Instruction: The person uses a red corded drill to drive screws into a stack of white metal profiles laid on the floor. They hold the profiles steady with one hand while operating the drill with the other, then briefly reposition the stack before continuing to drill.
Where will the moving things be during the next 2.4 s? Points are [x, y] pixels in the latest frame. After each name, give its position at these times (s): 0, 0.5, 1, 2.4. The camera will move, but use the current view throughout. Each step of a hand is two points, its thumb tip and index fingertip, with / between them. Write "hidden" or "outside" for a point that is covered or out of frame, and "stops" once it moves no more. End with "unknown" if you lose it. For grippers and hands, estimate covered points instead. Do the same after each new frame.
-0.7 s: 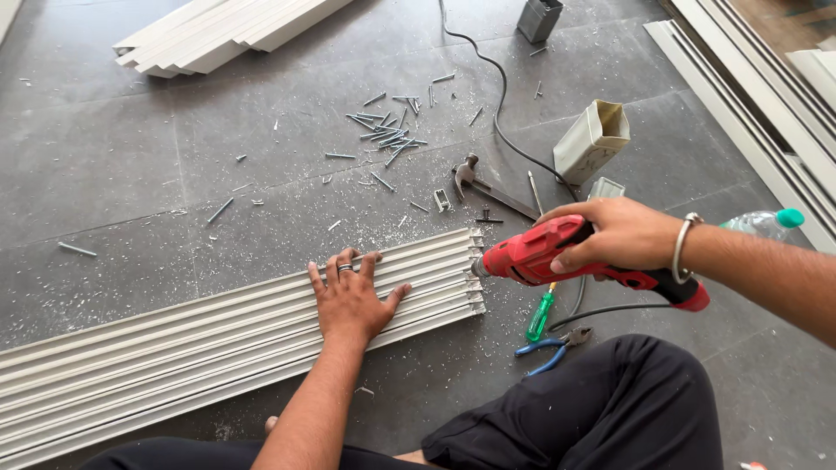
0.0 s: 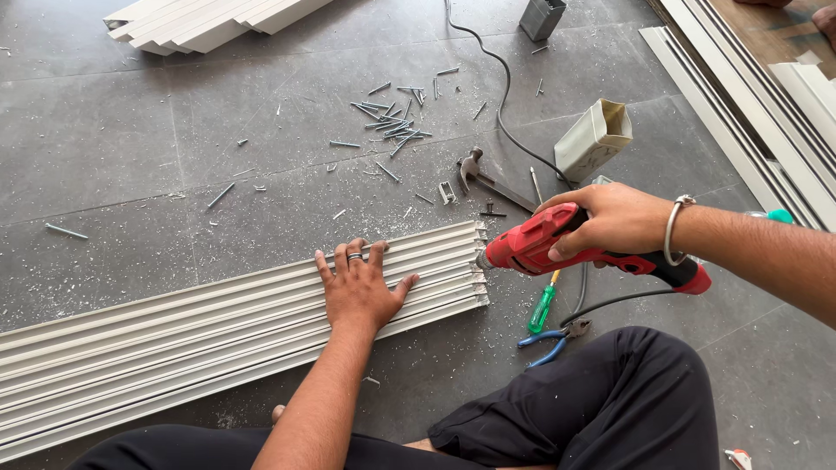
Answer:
red corded drill: [564, 242] [563, 242] [557, 239] [529, 244]
left hand: [413, 278]/[379, 243] [414, 278]/[383, 244] [424, 280]/[394, 246] [421, 290]/[393, 256]
right hand: [551, 259]/[539, 218] [535, 257]/[537, 236] [532, 260]/[533, 230] [542, 274]/[519, 236]

